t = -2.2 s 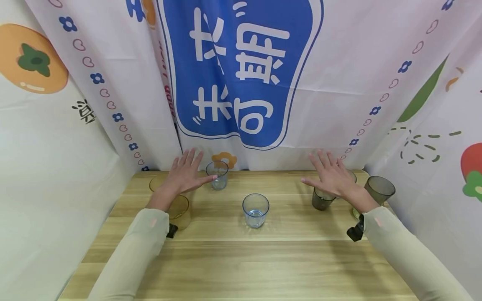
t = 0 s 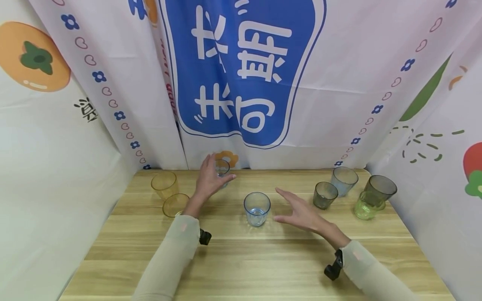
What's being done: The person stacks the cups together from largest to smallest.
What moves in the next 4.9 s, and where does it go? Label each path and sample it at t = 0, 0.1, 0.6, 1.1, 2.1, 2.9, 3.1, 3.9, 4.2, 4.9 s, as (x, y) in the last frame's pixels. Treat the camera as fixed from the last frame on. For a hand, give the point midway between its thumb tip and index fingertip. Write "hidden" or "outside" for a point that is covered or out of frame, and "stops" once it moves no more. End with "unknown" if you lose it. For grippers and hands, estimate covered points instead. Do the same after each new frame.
translucent blue cup: (221, 173) (221, 173) (221, 173) (221, 172) (221, 173) (226, 171) (226, 171) (230, 170) (234, 173) (246, 181)
left hand: (218, 164) (218, 164) (218, 164) (216, 166) (213, 166) (220, 164) (221, 164) (225, 164) (229, 168) (240, 177)
right hand: (268, 202) (267, 203) (261, 209) (258, 211) stops

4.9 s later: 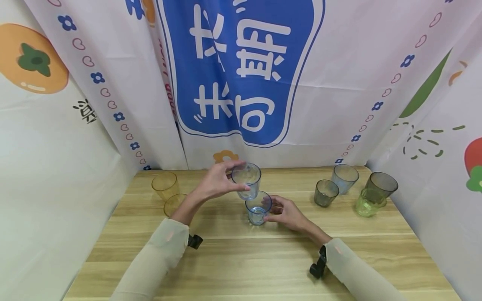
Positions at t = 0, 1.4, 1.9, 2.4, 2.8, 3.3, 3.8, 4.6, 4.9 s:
translucent blue cup: (247, 181) (257, 196) stops
left hand: (241, 176) (252, 191) (252, 195) (252, 195) (252, 196) (250, 195) (237, 192) (207, 188) (199, 190)

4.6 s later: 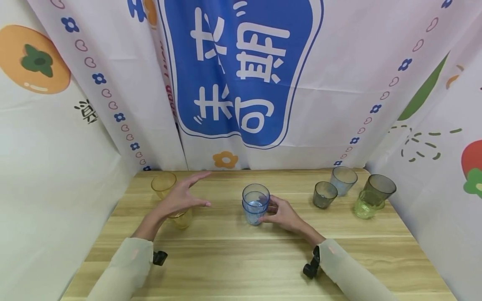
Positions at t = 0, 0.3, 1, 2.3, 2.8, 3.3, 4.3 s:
translucent yellow cup: (180, 214) (180, 214) (180, 214) (180, 211) (180, 210) (181, 210) (193, 196)
left hand: (206, 189) (198, 190) (184, 196) (175, 206) (176, 206) (177, 204) (188, 191)

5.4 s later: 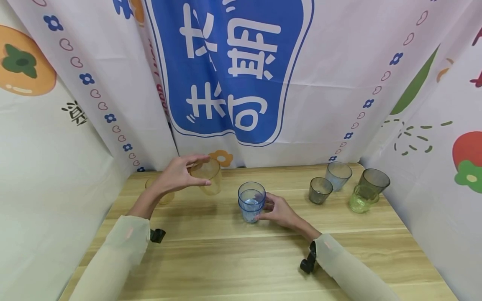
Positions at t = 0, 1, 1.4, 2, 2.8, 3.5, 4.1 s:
translucent yellow cup: (207, 176) (228, 169) (236, 170) (246, 176) (251, 186) (252, 191) (252, 191)
left hand: (205, 170) (226, 164) (234, 166) (244, 172) (249, 182) (250, 187) (249, 188)

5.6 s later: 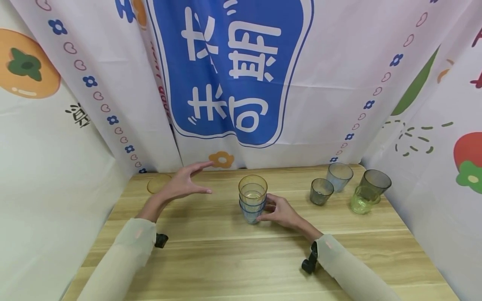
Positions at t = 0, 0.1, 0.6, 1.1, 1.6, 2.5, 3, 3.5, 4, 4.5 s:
translucent yellow cup: (158, 186) (158, 186) (158, 186) (158, 186) (158, 186) (158, 186) (164, 189) (167, 190) (170, 191) (173, 191)
left hand: (207, 177) (204, 177) (192, 175) (179, 173) (172, 174) (163, 179) (162, 180) (165, 183) (169, 185) (172, 184)

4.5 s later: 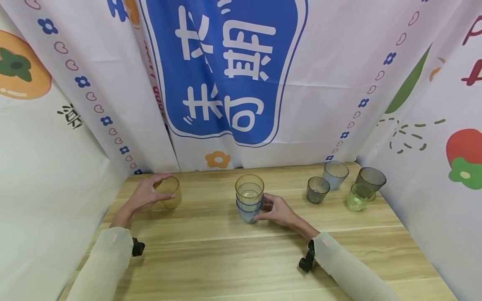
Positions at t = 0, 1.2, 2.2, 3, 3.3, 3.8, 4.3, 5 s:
translucent yellow cup: (169, 191) (181, 183) (195, 176) (208, 167) (214, 164) (225, 163) (237, 167) (246, 177)
left hand: (168, 185) (181, 177) (193, 170) (205, 161) (212, 158) (224, 157) (238, 162) (247, 172)

